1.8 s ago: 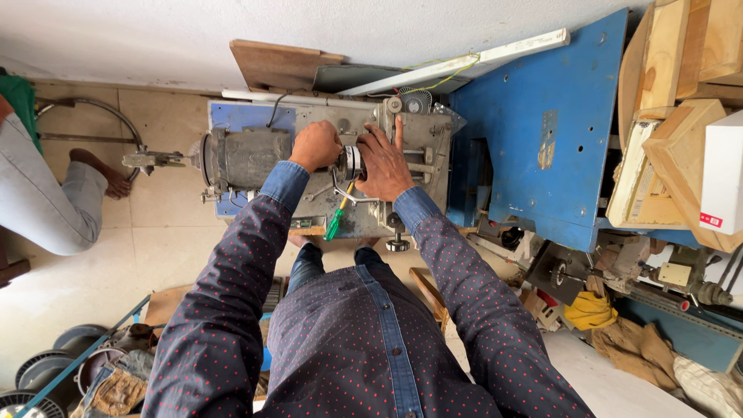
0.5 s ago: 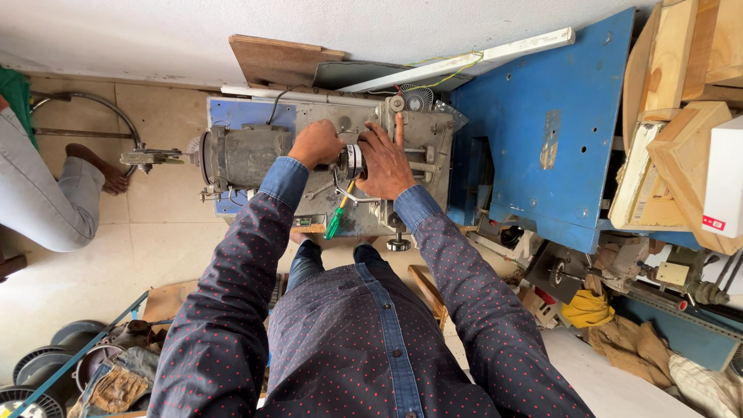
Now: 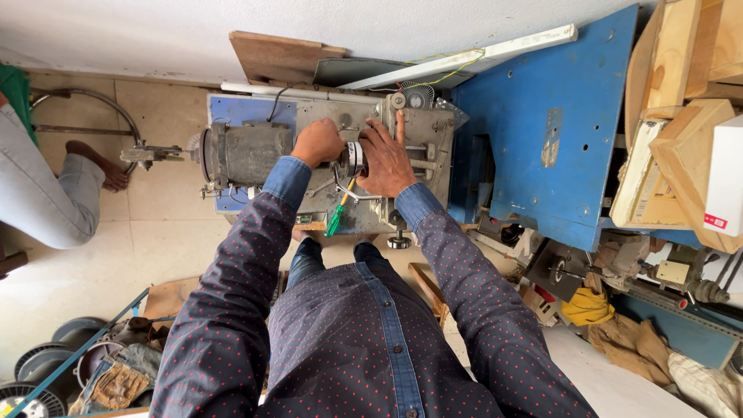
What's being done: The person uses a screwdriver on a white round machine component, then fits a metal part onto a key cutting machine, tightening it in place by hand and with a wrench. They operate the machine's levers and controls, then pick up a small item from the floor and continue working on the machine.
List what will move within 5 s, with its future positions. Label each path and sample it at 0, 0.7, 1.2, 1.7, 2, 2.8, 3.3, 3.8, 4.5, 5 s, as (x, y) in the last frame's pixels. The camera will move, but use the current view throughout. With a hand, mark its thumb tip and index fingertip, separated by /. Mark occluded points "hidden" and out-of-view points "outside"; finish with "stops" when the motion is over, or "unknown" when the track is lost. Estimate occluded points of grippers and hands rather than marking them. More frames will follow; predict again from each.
left hand: (345, 135)/(337, 135) (348, 135)/(337, 133) (347, 136)/(339, 135) (348, 135)/(338, 133) (347, 138)/(342, 137) (346, 135)/(339, 135) (345, 137)/(340, 136) (347, 136)/(339, 133) (344, 134)/(341, 132) (341, 207)/(338, 201)

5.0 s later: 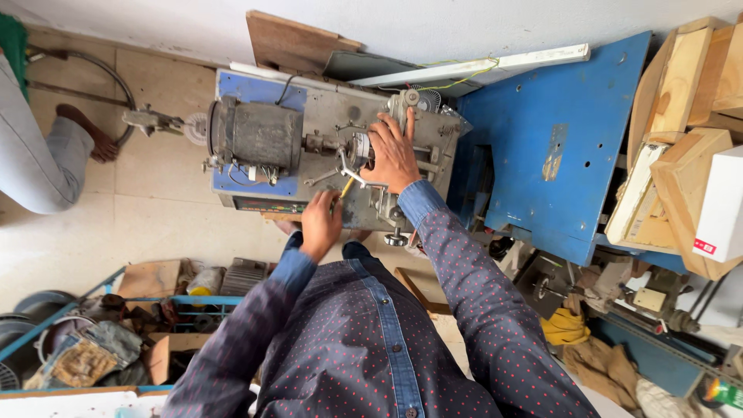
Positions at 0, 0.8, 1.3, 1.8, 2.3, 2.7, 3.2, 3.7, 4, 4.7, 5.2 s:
bent metal rotating arm: (349, 173) (349, 173) (349, 173) (361, 197) (361, 102) stops
left hand: (342, 197)/(340, 190) (354, 174)/(345, 166) (332, 173)/(326, 170) (352, 192)/(342, 187) (342, 172)/(336, 167) (349, 160)/(343, 160) stops

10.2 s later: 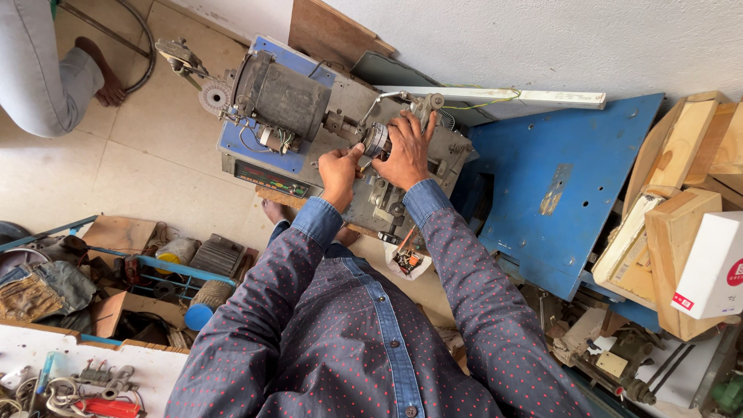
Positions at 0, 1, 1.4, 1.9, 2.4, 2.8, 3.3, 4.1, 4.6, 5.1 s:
green-handled screwdriver: (363, 170) hidden hidden hidden hidden hidden (347, 178) (130, 374) stops
left hand: (361, 143)/(359, 154) (361, 145)/(360, 154) (360, 145)/(361, 150) (361, 145)/(361, 155) (361, 145)/(362, 150) (361, 144)/(361, 150) (342, 197)/(338, 179) (160, 365)/(140, 373) (142, 358)/(103, 361) (241, 252)/(236, 239)
right hand: (373, 158)/(387, 130) (372, 158)/(387, 131) (374, 159)/(388, 131) (373, 158)/(387, 131) (372, 159)/(387, 131) (373, 158)/(388, 131) (376, 154)/(387, 128) (381, 136)/(394, 116) (381, 140)/(393, 115) (379, 146)/(391, 116)

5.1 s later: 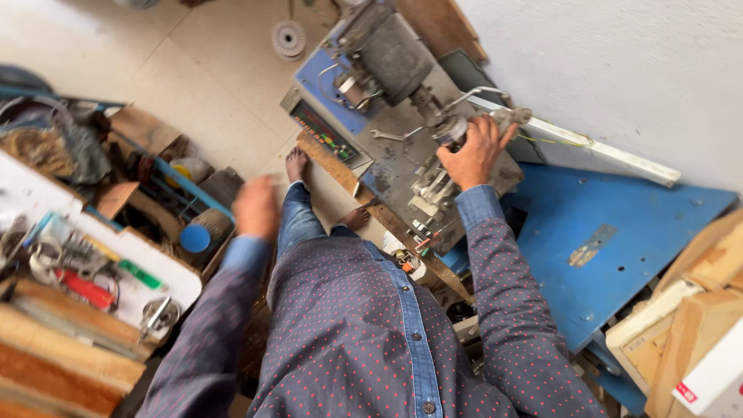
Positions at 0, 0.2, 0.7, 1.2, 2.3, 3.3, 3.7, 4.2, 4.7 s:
small steel wrench: (388, 136) (388, 136) (397, 133) (407, 131) (412, 134) (417, 132) (413, 151) (470, 81) (473, 77)
left hand: (269, 191)/(270, 177) (369, 161)/(381, 139) (391, 136)/(392, 127) (395, 148)/(407, 128) (410, 161)/(421, 136) (413, 153)/(426, 134) (410, 159)/(410, 150) (449, 91)/(454, 90) (465, 91)/(455, 90)
right hand: (443, 143)/(467, 120) (442, 146)/(465, 123) (443, 143)/(461, 124) (441, 144)/(461, 123) (440, 148)/(456, 129) (435, 147)/(455, 128) (439, 147)/(456, 125) stops

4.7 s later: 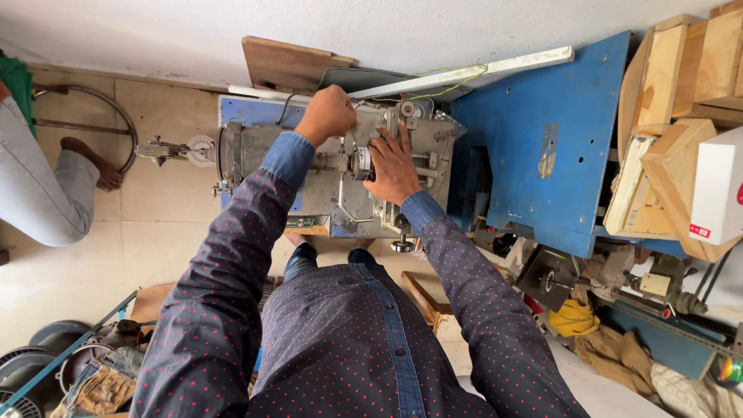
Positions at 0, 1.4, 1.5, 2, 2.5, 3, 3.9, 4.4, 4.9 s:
small steel wrench: (355, 104) hidden hidden (354, 115) (349, 110) (352, 135) (346, 119) (352, 141) (357, 130)
left hand: (358, 119)/(351, 123) (356, 123)/(352, 125) (362, 113)/(357, 122) (375, 128)/(364, 126) (358, 98)/(352, 120) (357, 123)/(356, 135) (354, 109)/(351, 127) (356, 122)/(354, 135) (357, 128)/(356, 137)

